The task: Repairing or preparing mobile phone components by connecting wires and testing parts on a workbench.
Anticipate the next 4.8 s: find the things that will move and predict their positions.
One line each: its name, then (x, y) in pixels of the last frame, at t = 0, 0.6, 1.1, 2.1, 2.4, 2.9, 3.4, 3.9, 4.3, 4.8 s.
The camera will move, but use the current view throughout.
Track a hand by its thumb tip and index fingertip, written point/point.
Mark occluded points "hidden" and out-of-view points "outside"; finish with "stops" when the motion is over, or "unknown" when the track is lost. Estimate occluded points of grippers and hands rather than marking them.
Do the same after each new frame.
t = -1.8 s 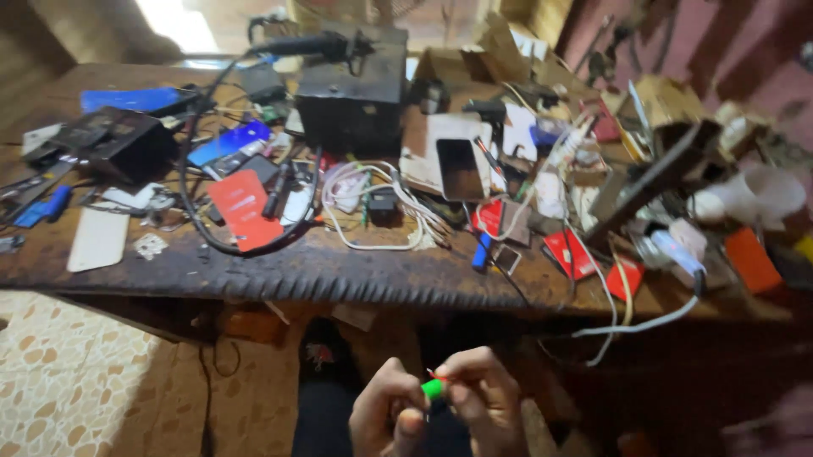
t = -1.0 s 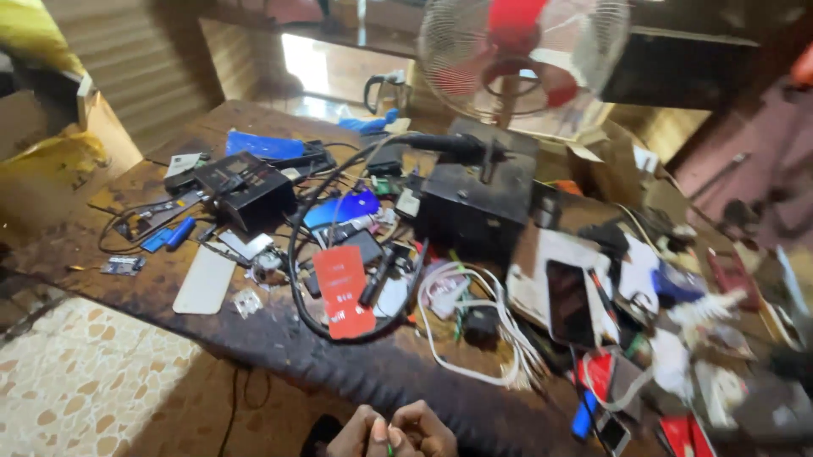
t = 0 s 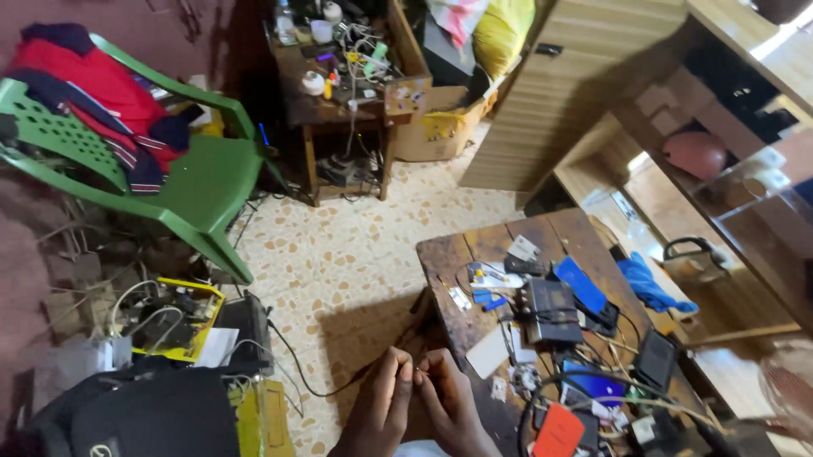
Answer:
green cylindrical battery with red wire: hidden (336, 182) (319, 140) (301, 95) (264, 100) (280, 81) (294, 86) (297, 98) stops
left hand: (408, 368)/(411, 379) (328, 159)/(331, 163) (305, 54)/(306, 61) (296, 79)/(300, 82) (266, 84)/(266, 89) (279, 62)/(279, 66) (288, 71)/(296, 77) (300, 69)/(301, 60) (313, 74)/(312, 65) (306, 72)/(311, 66)
right hand: (420, 373)/(422, 377) (335, 157)/(336, 162) (308, 56)/(311, 59) (297, 79)/(299, 85) (268, 86)/(266, 91) (284, 77)/(289, 79) (311, 93)/(313, 92) (311, 97)/(318, 96) (311, 98)/(313, 96) (314, 104)/(316, 104)

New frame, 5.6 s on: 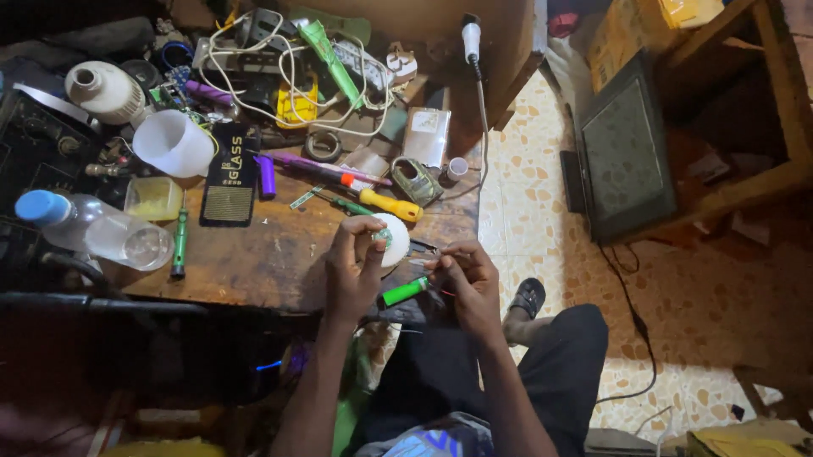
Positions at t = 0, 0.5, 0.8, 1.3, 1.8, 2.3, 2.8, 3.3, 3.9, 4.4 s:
soldering iron with translucent white handle: (471, 42) (471, 42) (471, 42) (484, 58) (554, 182) (518, 325) (481, 309) (465, 304) (462, 305) (471, 303)
white bulb base with small green circuit board: (386, 240) (383, 244) (384, 245) (381, 248) (383, 246) (388, 243) (382, 246) (374, 249) stops
left hand: (382, 238)/(377, 232) (370, 242)/(362, 238) (377, 242)/(369, 240) (373, 248)/(368, 247) (363, 246)/(362, 237) (393, 244)/(379, 235) (385, 236)/(376, 233) (363, 226)/(365, 226) stops
right hand: (444, 259)/(442, 252) (448, 258)/(448, 230) (461, 168)/(461, 129) (464, 43)/(462, 46) (542, 185)/(549, 174) (519, 332)/(531, 319) (481, 312)/(491, 304) (461, 306)/(467, 295) (446, 303)/(460, 292) (456, 301)/(466, 290)

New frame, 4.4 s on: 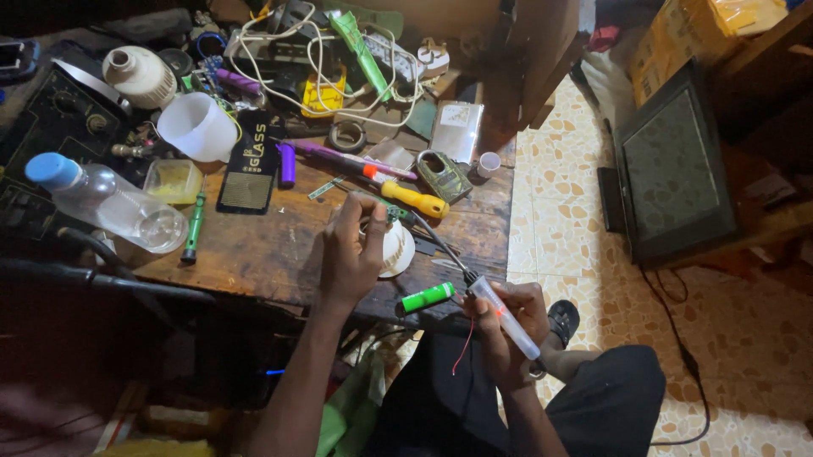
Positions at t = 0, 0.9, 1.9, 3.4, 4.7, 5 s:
soldering iron with translucent white handle: (499, 311) (499, 315) (486, 316) (480, 324) stops
left hand: (381, 210)/(378, 218) (382, 213)/(390, 199) (390, 220)/(395, 215) (389, 219)/(382, 219) (390, 220)/(383, 226) (389, 220)/(378, 231)
right hand: (483, 304)/(494, 294) (483, 309)/(493, 296) (468, 308)/(479, 296) (464, 316)/(473, 303) (462, 314)/(471, 299) (460, 313)/(468, 298)

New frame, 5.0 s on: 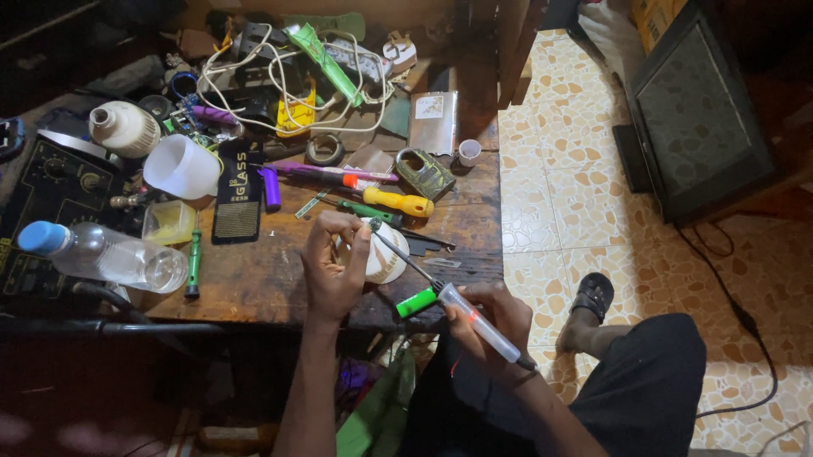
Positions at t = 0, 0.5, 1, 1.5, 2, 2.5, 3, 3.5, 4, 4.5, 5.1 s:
soldering iron with translucent white handle: (473, 317) (474, 318) (473, 320) (490, 315) (494, 314) (502, 308) (492, 316) (484, 318) (479, 324) (474, 330) (465, 335)
left hand: (361, 229)/(352, 242) (363, 229)/(351, 248) (364, 229)/(352, 249) (350, 223)/(364, 201) (351, 228)/(356, 209) (351, 241)/(343, 249) (363, 242)/(351, 253) (362, 244)/(350, 254) (359, 243)/(352, 253) stops
right hand: (452, 311)/(460, 294) (454, 310)/(461, 296) (454, 312)/(463, 297) (473, 305)/(479, 295) (477, 303)/(483, 292) (480, 300)/(484, 290) (471, 308)/(473, 295) (461, 311)/(466, 298) (458, 318)/(465, 304) (452, 324)/(460, 306) (444, 325)/(453, 313)

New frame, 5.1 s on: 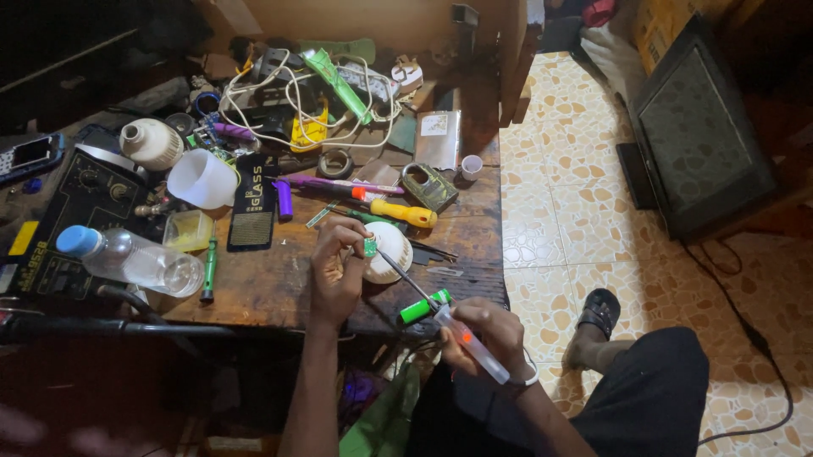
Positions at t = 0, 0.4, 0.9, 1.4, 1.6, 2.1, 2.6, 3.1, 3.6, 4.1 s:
soldering iron with translucent white handle: (466, 338) (468, 340) (461, 342) (463, 341) (464, 341) (468, 341) (468, 341) (484, 329) (520, 368) (463, 383)
left hand: (362, 251)/(360, 258) (366, 252)/(358, 257) (361, 247)/(359, 255) (362, 250)/(358, 256) (361, 249)/(359, 256) (367, 252)/(358, 258) (363, 252)/(358, 259) (361, 253)/(358, 260) (339, 291)/(354, 289) (472, 411)/(480, 418)
right hand: (446, 328)/(455, 316) (448, 331)/(457, 318) (440, 332)/(448, 321) (443, 333)/(450, 322) (442, 333)/(451, 321) (447, 330)/(455, 320) (447, 330)/(456, 320) (465, 330)/(474, 303) (499, 359)/(515, 340) (469, 397)/(464, 391)

